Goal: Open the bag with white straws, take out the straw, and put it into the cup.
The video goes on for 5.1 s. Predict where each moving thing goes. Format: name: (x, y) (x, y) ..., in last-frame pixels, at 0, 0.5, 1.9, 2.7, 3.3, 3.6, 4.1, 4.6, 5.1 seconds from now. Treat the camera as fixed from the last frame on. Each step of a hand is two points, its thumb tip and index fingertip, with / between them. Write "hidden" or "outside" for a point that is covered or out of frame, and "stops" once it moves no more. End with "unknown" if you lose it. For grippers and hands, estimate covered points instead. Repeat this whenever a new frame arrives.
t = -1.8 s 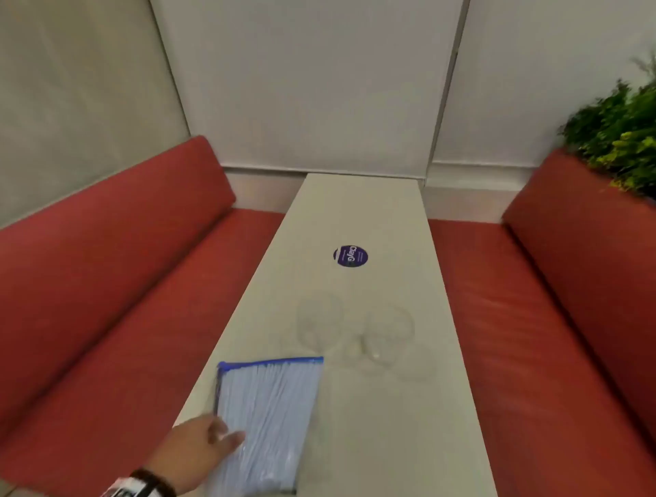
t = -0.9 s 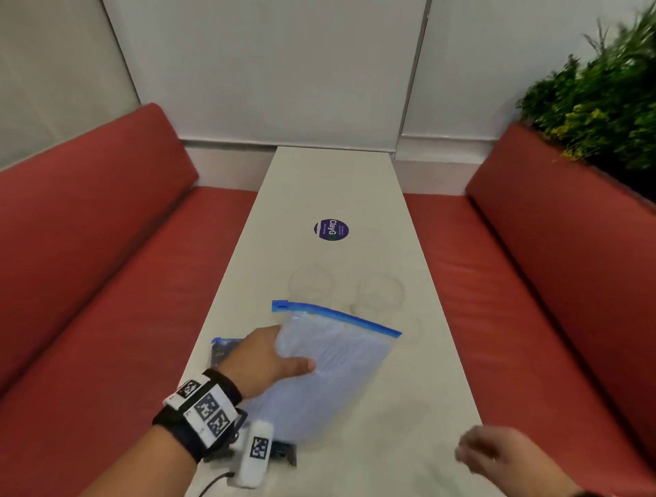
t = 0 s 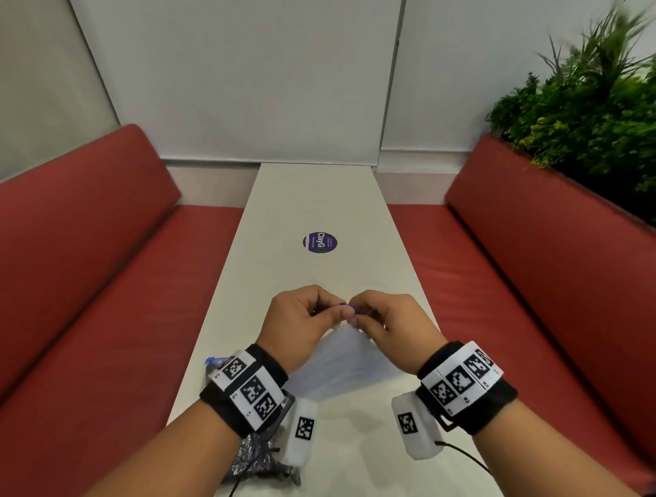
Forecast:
clear zip bag with blue slider: (343, 361) (372, 341) (456, 316) (397, 293) (361, 352) (385, 343) (385, 332) (385, 320) (387, 314)
bundle of white straws: (343, 367) (381, 349) (478, 323) (404, 304) (364, 330) (387, 321) (388, 323) (389, 315) (392, 309)
left hand: (345, 312)/(342, 310) (350, 286)/(356, 293) (471, 304)/(444, 306) (419, 334)/(362, 280) (373, 319)/(357, 308) (404, 310)/(394, 312) (386, 299)/(389, 319) (387, 294)/(390, 309) (385, 289)/(389, 308)
right hand: (352, 317)/(346, 312) (404, 304)/(397, 304) (443, 324)/(438, 302) (420, 267)/(411, 280) (386, 335)/(379, 336) (393, 295)/(389, 334) (385, 296)/(398, 318) (387, 290)/(402, 312) (407, 298)/(409, 302)

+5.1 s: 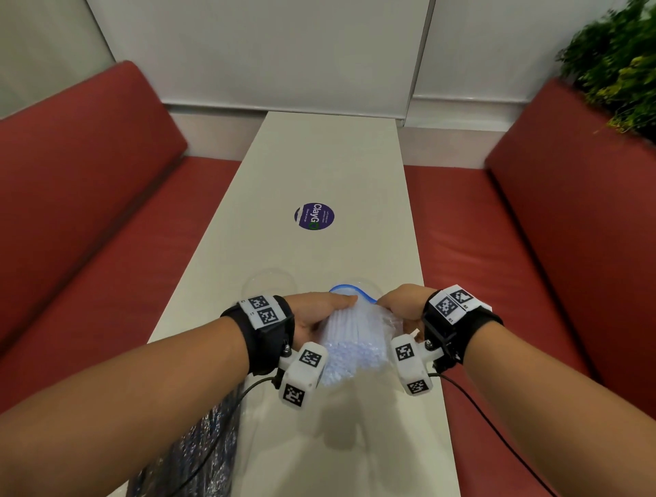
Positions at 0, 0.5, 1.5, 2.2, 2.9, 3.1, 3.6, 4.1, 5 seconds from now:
clear zip bag with blue slider: (356, 333) (354, 336) (347, 320) (352, 302) (362, 251) (361, 239) (356, 160) (319, 410) (331, 433)
bundle of white straws: (355, 336) (354, 340) (347, 321) (350, 304) (350, 288) (350, 288) (350, 288) (350, 288) (345, 280)
left hand: (357, 302)/(361, 324) (357, 305)/(353, 291) (334, 296)/(346, 318) (313, 295)/(330, 296) (349, 253)/(343, 244) (342, 241)/(337, 239) (303, 142)/(307, 153) (274, 396)/(271, 397) (361, 281)/(343, 233)
right hand: (386, 314)/(386, 322) (375, 309)/(382, 319) (361, 305)/(359, 294) (400, 320)/(385, 282) (376, 256)/(379, 246) (376, 246)/(383, 234) (399, 148)/(394, 157) (337, 402)/(345, 411) (346, 295)/(358, 268)

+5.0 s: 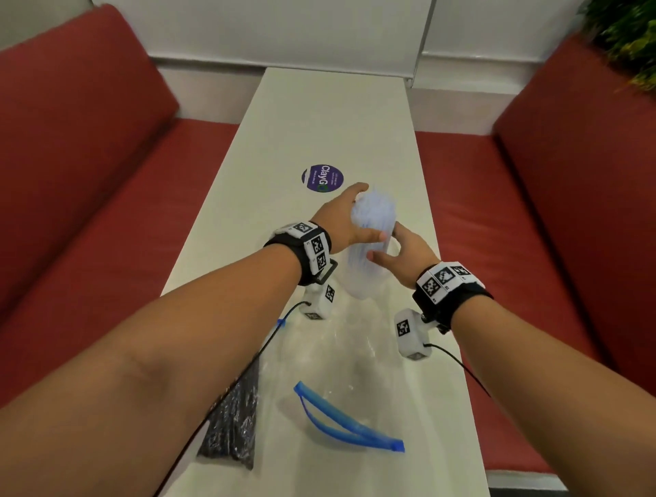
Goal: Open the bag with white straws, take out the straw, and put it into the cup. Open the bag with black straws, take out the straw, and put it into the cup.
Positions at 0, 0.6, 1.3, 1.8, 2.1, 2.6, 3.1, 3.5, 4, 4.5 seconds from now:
clear zip bag with blue slider: (234, 405) (234, 405) (234, 405) (196, 394) (138, 379) (8, 406) (72, 430) (61, 372) (275, 362) (273, 400)
bundle of black straws: (234, 408) (234, 408) (234, 408) (199, 396) (139, 382) (10, 414) (73, 435) (58, 388) (272, 368) (271, 415)
left hand: (385, 237)/(364, 188) (391, 223)/(381, 201) (279, 212)/(272, 208) (207, 338)/(170, 343) (170, 313)/(164, 295) (76, 271)/(79, 270) (136, 270)/(142, 277) (6, 221)/(21, 233) (152, 237)/(195, 220) (205, 233)/(211, 190)
right hand: (368, 253)/(379, 226) (384, 233)/(388, 218) (376, 195)/(373, 194) (230, 383)/(237, 340) (184, 317)/(199, 279) (102, 292)/(116, 280) (146, 271)/(156, 271) (258, 253)/(259, 258) (253, 339)/(272, 262) (279, 310)/(294, 259)

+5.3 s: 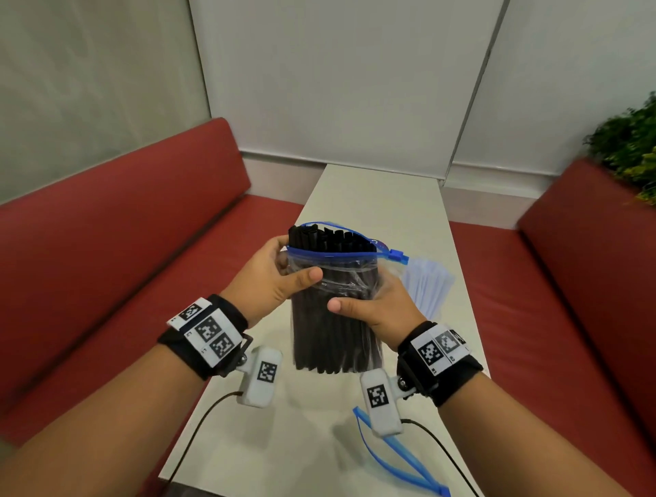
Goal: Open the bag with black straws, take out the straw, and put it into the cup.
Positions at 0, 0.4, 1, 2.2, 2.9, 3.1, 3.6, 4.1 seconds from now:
clear zip bag with blue slider: (335, 302) (329, 302) (312, 288) (304, 312) (338, 327) (339, 328) (345, 310) (350, 281)
bundle of black straws: (333, 299) (324, 294) (306, 274) (302, 292) (339, 317) (340, 318) (345, 306) (349, 272)
left hand: (325, 273)/(306, 244) (344, 320)/(334, 270) (326, 310)/(302, 255) (316, 288)/(313, 283) (338, 287)/(346, 313) (342, 288)/(352, 313) (345, 278)/(349, 299) (354, 274)/(361, 287)
right hand: (333, 302)/(335, 262) (370, 243)/(341, 239) (349, 246)/(347, 251) (325, 274)/(323, 250) (359, 305)/(347, 314) (360, 307)/(347, 316) (364, 306)/(362, 308) (389, 265)/(365, 289)

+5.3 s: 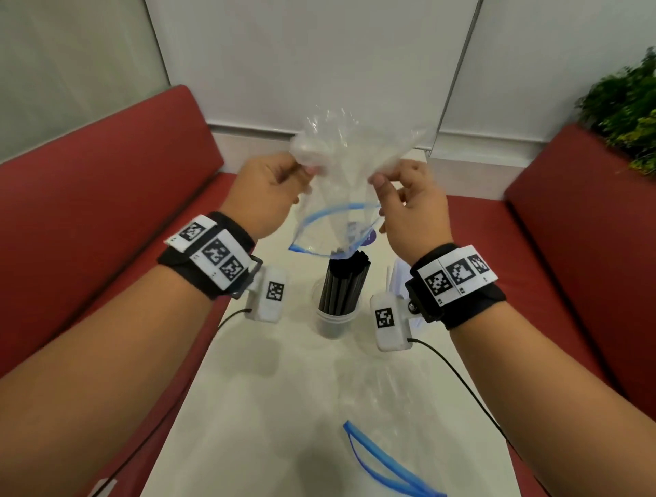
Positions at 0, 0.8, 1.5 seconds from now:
clear zip bag with blue slider: (343, 184) (297, 405) (294, 411)
left hand: (310, 166)/(323, 165) (265, 359)/(248, 369) (349, 296)/(338, 270)
right hand: (375, 177)/(368, 180) (330, 340)/(348, 353) (350, 282)/(351, 260)

